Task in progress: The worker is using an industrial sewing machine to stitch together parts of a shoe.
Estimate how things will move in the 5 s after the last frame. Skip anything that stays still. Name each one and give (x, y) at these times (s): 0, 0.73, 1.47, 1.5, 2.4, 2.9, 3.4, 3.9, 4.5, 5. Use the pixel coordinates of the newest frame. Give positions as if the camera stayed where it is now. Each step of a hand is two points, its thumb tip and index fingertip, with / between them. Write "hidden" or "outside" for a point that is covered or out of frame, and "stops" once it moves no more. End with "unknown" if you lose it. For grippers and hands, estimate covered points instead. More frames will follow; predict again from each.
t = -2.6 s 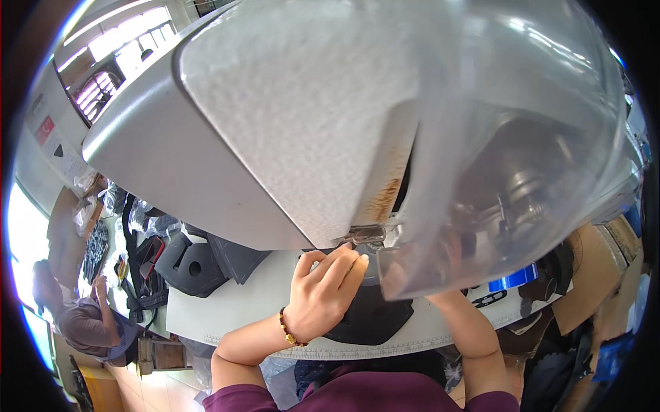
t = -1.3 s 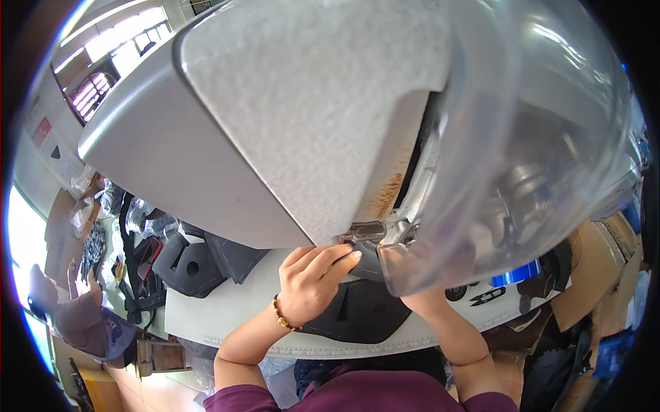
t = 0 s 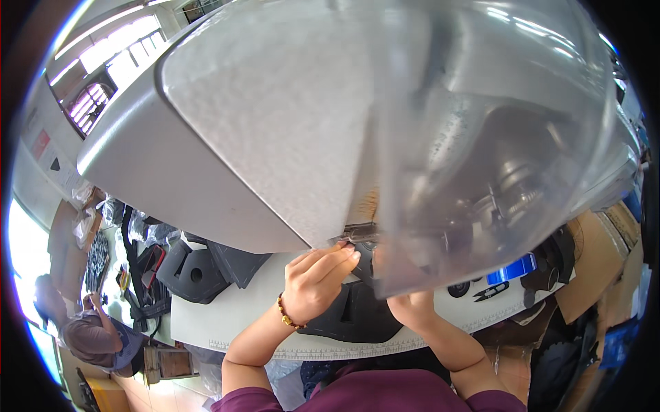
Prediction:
dark gray shoe panel with round dial: (364, 263) (357, 261) (438, 310) (438, 313) (281, 320) (243, 252) stops
dark gray shoe panel with cutout: (351, 314) (351, 314) (351, 314) (351, 314) (351, 314) (351, 314) (353, 313) (366, 320) (365, 323) (351, 311)
round black dial disc: hidden hidden hidden hidden hidden hidden (429, 238) (447, 245) (437, 259) (391, 293)
left hand: (336, 269)/(355, 255) (326, 254)/(346, 246) (414, 330)/(444, 310) (420, 330)/(448, 312) (269, 340)/(275, 310) (337, 317)/(308, 279) (348, 327)/(320, 285) (321, 312)/(324, 299) (313, 318)/(318, 289) (275, 301)/(302, 273)
right hand: (380, 279)/(385, 279) (365, 276)/(366, 267) (490, 348)/(487, 347) (487, 355)/(484, 355) (390, 318)/(387, 292) (422, 224)/(431, 210) (452, 222)/(441, 223) (455, 257)/(446, 246) (444, 270)/(442, 254) (397, 293)/(392, 291)

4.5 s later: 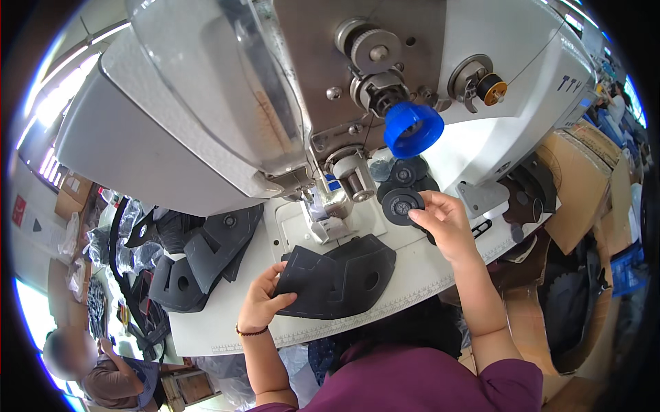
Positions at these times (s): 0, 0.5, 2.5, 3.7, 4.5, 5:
dark gray shoe panel with cutout: (336, 280) (310, 263) (291, 264) (275, 265) (286, 224) (302, 208)
round black dial disc: (402, 206) (366, 253) (341, 266) (331, 264) (325, 220) hidden
left hand: (297, 296)/(295, 266) (252, 282)/(273, 251) (347, 286)/(331, 260) (340, 284)/(320, 257) (319, 238)/(305, 209) (319, 212)/(311, 191)
right hand: (411, 216)/(406, 201) (371, 251)/(367, 250) (353, 265)/(354, 257) (345, 255)/(328, 236) (342, 226)/(338, 208) (353, 203)/(362, 201)

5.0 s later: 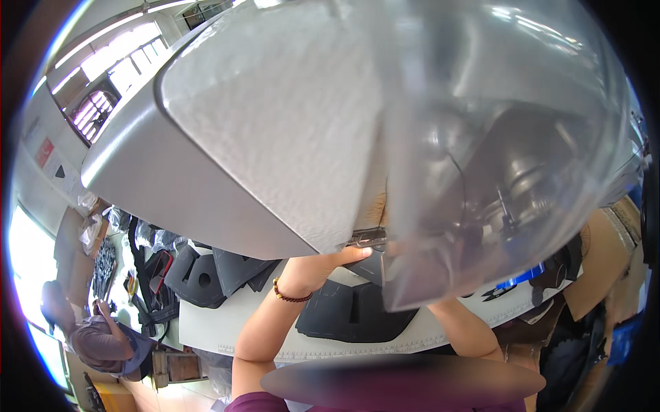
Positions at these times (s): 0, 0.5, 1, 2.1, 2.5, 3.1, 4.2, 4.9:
dark gray shoe panel with cutout: (369, 267) (374, 268) (376, 270) (385, 262) (394, 265) (378, 257) (364, 253) (358, 256)
left hand: (368, 252)/(362, 227) (372, 256)/(364, 228) (363, 248)/(373, 238) (374, 288)/(377, 278) (374, 292)/(380, 278) (365, 278)/(375, 264) (374, 280)/(381, 263) (369, 285)/(375, 266)
right hand: (401, 248)/(410, 248) (395, 252)/(402, 243) (387, 258)/(406, 253) (405, 240)/(405, 236) (401, 246)/(408, 244) (405, 249)/(407, 246) (420, 232)/(421, 217) (424, 231)/(430, 217)

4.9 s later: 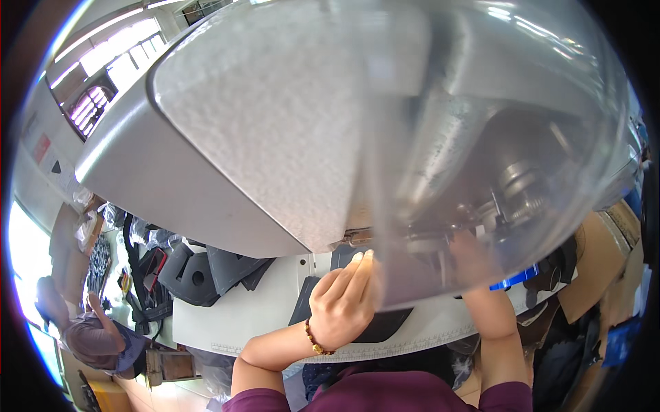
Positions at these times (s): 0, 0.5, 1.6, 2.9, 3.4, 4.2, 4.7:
dark gray shoe panel with cutout: (353, 255) (377, 267) (374, 260) (375, 265) (389, 283) (379, 285) (375, 283)
left hand: (364, 285)/(370, 266) (355, 276)/(367, 261) (361, 282)/(369, 272) (340, 271)/(362, 254) (361, 280)/(376, 260) (359, 282)/(371, 260) (350, 273)/(365, 260)
right hand: (419, 231)/(425, 218) (393, 233)/(401, 219) (394, 231)/(392, 223) (387, 254)/(386, 252) (425, 224)/(429, 220) (420, 215)/(427, 205) (411, 220)/(413, 209)

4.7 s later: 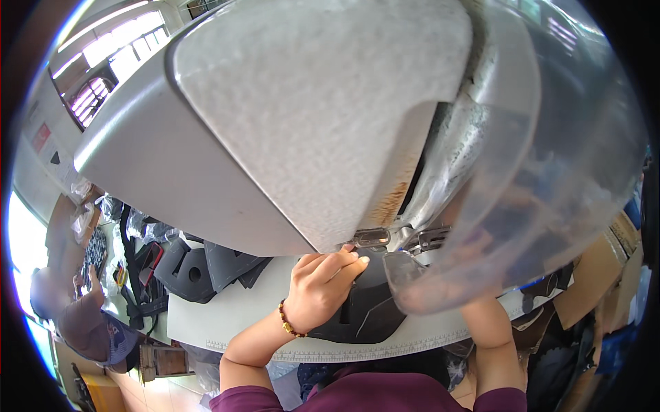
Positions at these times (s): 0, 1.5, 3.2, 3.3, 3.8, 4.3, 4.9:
dark gray shoe panel with cutout: (373, 283) (375, 274) (368, 292) (368, 289) (365, 276) (359, 249) (294, 268)
right hand: (411, 222)/(414, 211) (392, 243)/(396, 229) (394, 260)/(396, 223) (392, 262)/(392, 226) (386, 268)/(399, 266) (394, 246)/(391, 222) (394, 256)/(401, 223)

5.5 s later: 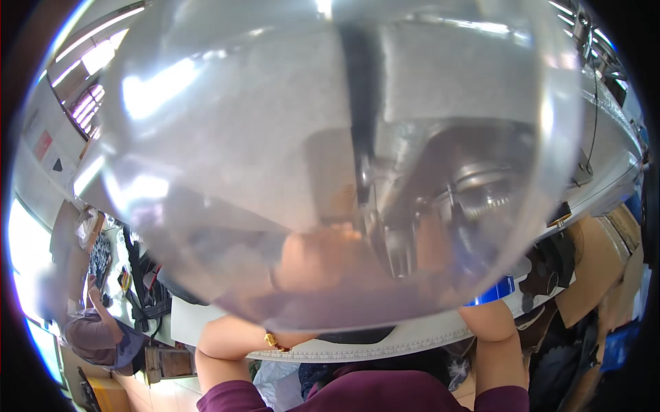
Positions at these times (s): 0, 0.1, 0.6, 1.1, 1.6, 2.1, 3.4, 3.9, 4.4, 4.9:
dark gray shoe panel with cutout: (258, 260) (241, 250) (284, 292) (291, 276) (360, 282) (360, 275) (370, 275) (366, 270) (363, 269) (355, 268)
left hand: (341, 295)/(348, 286) (334, 300)/(339, 293) (348, 298)/(351, 286) (344, 290)/(353, 271) (337, 282)/(354, 261) (333, 274)/(354, 258) (345, 282)/(356, 264) (335, 277)/(352, 262) (321, 264)/(348, 255) (327, 252)/(343, 246)
right hand: (394, 246)/(391, 236) (394, 248)/(391, 241) (388, 249)/(386, 242) (385, 262)/(386, 244) (381, 275)/(389, 270) (377, 265)/(382, 264) (388, 275)/(391, 250) (392, 278)/(385, 256) (379, 292)/(380, 264) (375, 272)/(375, 260)

